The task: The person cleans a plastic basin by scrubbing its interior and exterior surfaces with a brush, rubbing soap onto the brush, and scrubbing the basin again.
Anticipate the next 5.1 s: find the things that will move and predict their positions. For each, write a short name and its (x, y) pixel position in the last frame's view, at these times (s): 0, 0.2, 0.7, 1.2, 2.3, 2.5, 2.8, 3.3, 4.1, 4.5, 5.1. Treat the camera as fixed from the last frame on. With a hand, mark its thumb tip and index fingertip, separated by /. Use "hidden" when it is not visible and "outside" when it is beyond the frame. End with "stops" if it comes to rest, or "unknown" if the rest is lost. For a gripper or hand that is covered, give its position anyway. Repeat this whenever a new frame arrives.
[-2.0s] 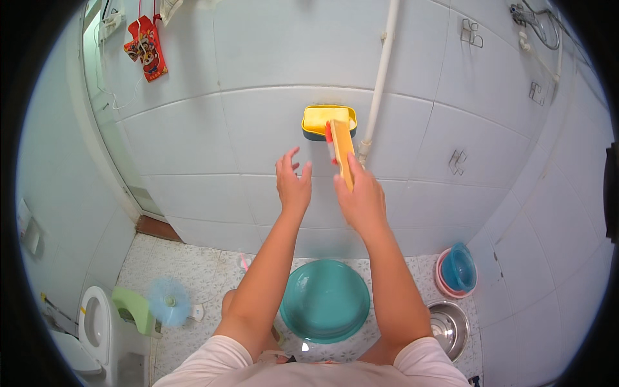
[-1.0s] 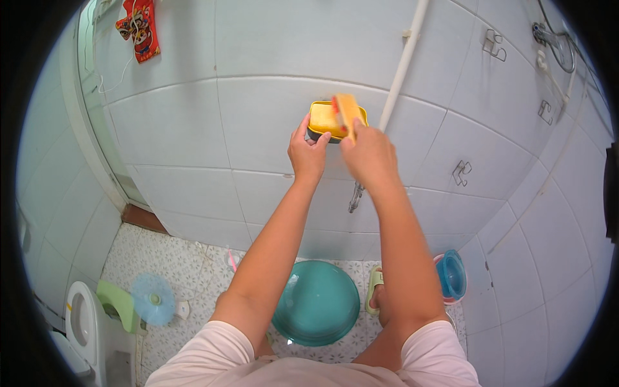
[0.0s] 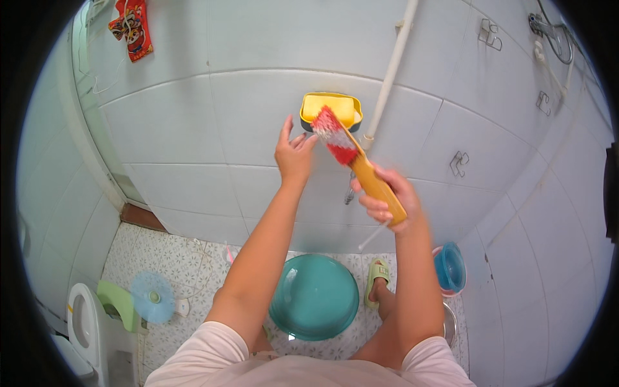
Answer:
yellow scrub brush with red bristles: (359, 164) (367, 208) (305, 292) (308, 286) (352, 300) (355, 307) (321, 303) (265, 294) (191, 265) (204, 266) (266, 284)
large teal plastic basin: (314, 297) (314, 297) (314, 297) (319, 294) (293, 275) (284, 279) (283, 286) (292, 279) (295, 261) (308, 262) (318, 277)
left hand: (312, 135)/(291, 117) (295, 178)/(285, 169) (276, 326)/(276, 328) (279, 325)/(279, 324) (239, 264)/(246, 271) (232, 264)/(237, 271) (242, 272)/(250, 276) (257, 268)/(257, 269) (204, 244)/(208, 244) (215, 248)/(218, 248) (264, 278)/(254, 273)
right hand: (375, 169)/(353, 164) (387, 212)/(362, 206) (318, 303)/(313, 295) (320, 304)/(317, 293) (349, 306)/(348, 285) (346, 309)/(346, 288) (309, 307)/(318, 279) (278, 306)/(277, 288) (327, 327)/(329, 323) (327, 311)/(331, 309) (356, 282)/(354, 280)

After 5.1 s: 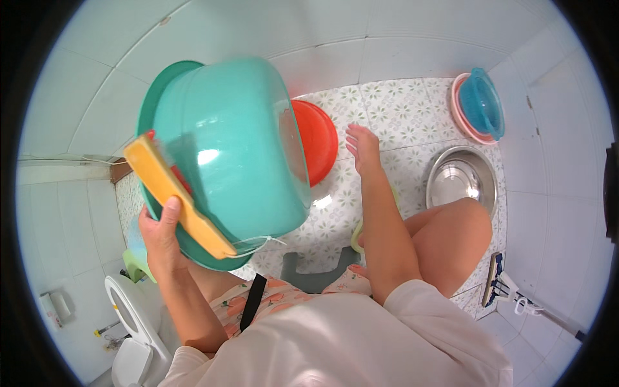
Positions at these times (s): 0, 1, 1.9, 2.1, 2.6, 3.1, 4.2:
yellow scrub brush with red bristles: (176, 196) (330, 148) (340, 166) stops
large teal plastic basin: (227, 160) (401, 146) (419, 138) stops
red-orange plastic basin: (311, 142) (311, 142) (287, 141) (282, 141) (277, 140) (273, 149) (394, 138)
left hand: (166, 192)/(167, 184) (337, 151)/(345, 154) (273, 191)/(270, 187) (269, 194)/(271, 185) (258, 179)/(261, 173) (228, 167)/(239, 164) (309, 153)/(323, 144)
right hand: (352, 129)/(351, 125) (332, 167)/(331, 147) (326, 153)/(336, 134) (321, 151)/(333, 133) (315, 151)/(329, 137) (327, 152)/(333, 154) (455, 160)/(444, 149)

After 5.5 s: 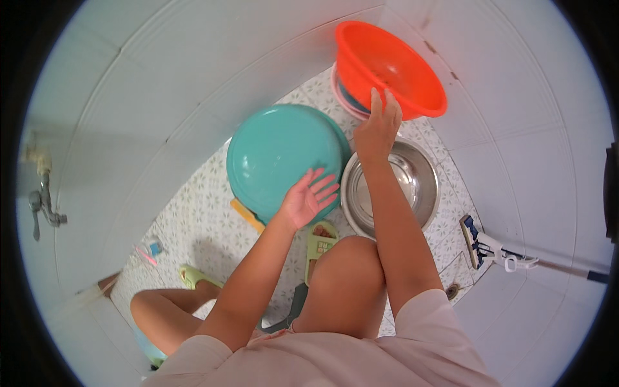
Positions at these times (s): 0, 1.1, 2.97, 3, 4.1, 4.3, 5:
yellow scrub brush with red bristles: (248, 216) (241, 219) (162, 268) (162, 266) (157, 242) (172, 242) (200, 226)
large teal plastic basin: (287, 164) (287, 164) (188, 236) (185, 234) (175, 219) (196, 224) (239, 212)
left hand: (310, 168)/(324, 168) (258, 223)/(256, 221) (139, 274)/(150, 274) (137, 272)/(148, 272) (173, 254)/(136, 234) (183, 251)/(150, 229) (196, 250)/(197, 248)
right hand: (369, 115)/(371, 89) (256, 220)/(261, 213) (181, 270)/(172, 242) (180, 269)/(172, 240) (183, 251)/(166, 226) (191, 243)/(181, 222) (211, 228)/(209, 206)

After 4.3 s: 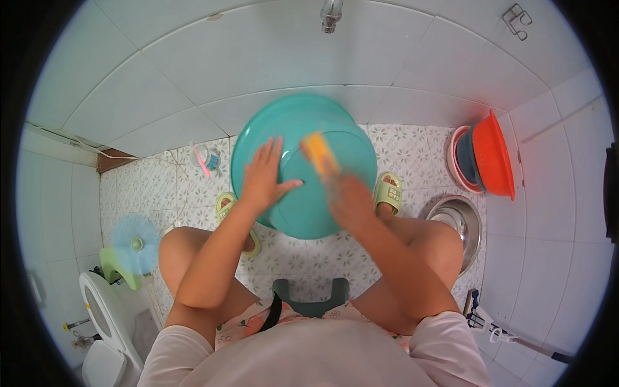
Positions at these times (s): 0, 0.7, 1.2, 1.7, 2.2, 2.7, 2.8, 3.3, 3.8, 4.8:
yellow scrub brush with red bristles: (324, 162) (331, 171) (292, 163) (314, 146) (332, 156) (305, 154) (288, 164) (325, 130) (282, 162) (302, 132)
large teal plastic basin: (303, 166) (311, 183) (309, 188) (296, 170) (303, 182) (304, 178) (301, 176) (306, 170) (293, 162) (288, 154)
left hand: (298, 179)/(278, 134) (253, 190)/(253, 189) (254, 200)/(257, 205) (235, 150)/(235, 159) (257, 160)/(252, 134) (263, 155)/(260, 139) (259, 155)/(254, 136) (259, 160)/(262, 129) (250, 151)/(253, 119) (253, 149)/(254, 122)
right hand: (330, 176)/(333, 152) (330, 179)/(337, 159) (296, 172)/(298, 151) (321, 166)/(322, 131) (340, 176)/(340, 148) (315, 182)/(315, 149) (306, 189)/(303, 158) (325, 160)/(323, 134) (303, 181)/(299, 149) (313, 164)/(304, 130)

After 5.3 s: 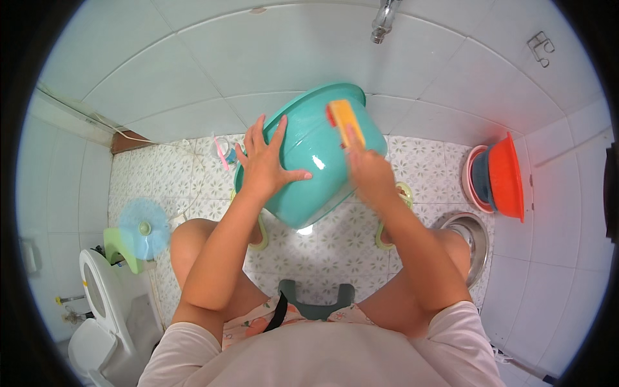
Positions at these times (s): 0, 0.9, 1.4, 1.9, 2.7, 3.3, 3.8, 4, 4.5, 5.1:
yellow scrub brush with red bristles: (348, 130) (332, 143) (318, 152) (336, 140) (347, 143) (335, 162) (324, 163) (355, 159) (337, 160) (322, 157)
large teal plastic basin: (311, 155) (306, 150) (307, 147) (307, 144) (305, 141) stops
right hand: (342, 154)/(345, 127) (334, 173)/(334, 143) (328, 175)/(327, 145) (338, 166)/(340, 140) (345, 171)/(350, 141) (332, 189)/(341, 152) (328, 191)/(331, 156) (340, 180)/(356, 147) (333, 189)/(338, 153) (327, 185)/(328, 150)

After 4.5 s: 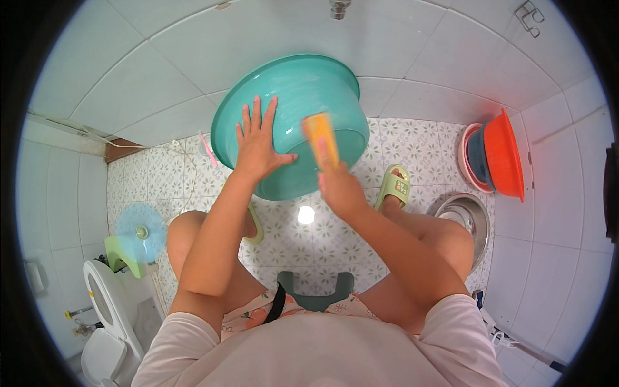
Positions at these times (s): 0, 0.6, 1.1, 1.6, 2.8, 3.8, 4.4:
yellow scrub brush with red bristles: (324, 145) (307, 144) (344, 123) (334, 126) (315, 132) (323, 108) (334, 98)
large teal plastic basin: (290, 127) (291, 126) hidden hidden (300, 129) (300, 120) (303, 108)
right hand: (322, 176)/(324, 138) (314, 172)/(312, 136) (329, 150)/(338, 120) (335, 155)/(338, 122) (330, 156)/(326, 125) (321, 131)/(325, 102) (332, 120)/(343, 94)

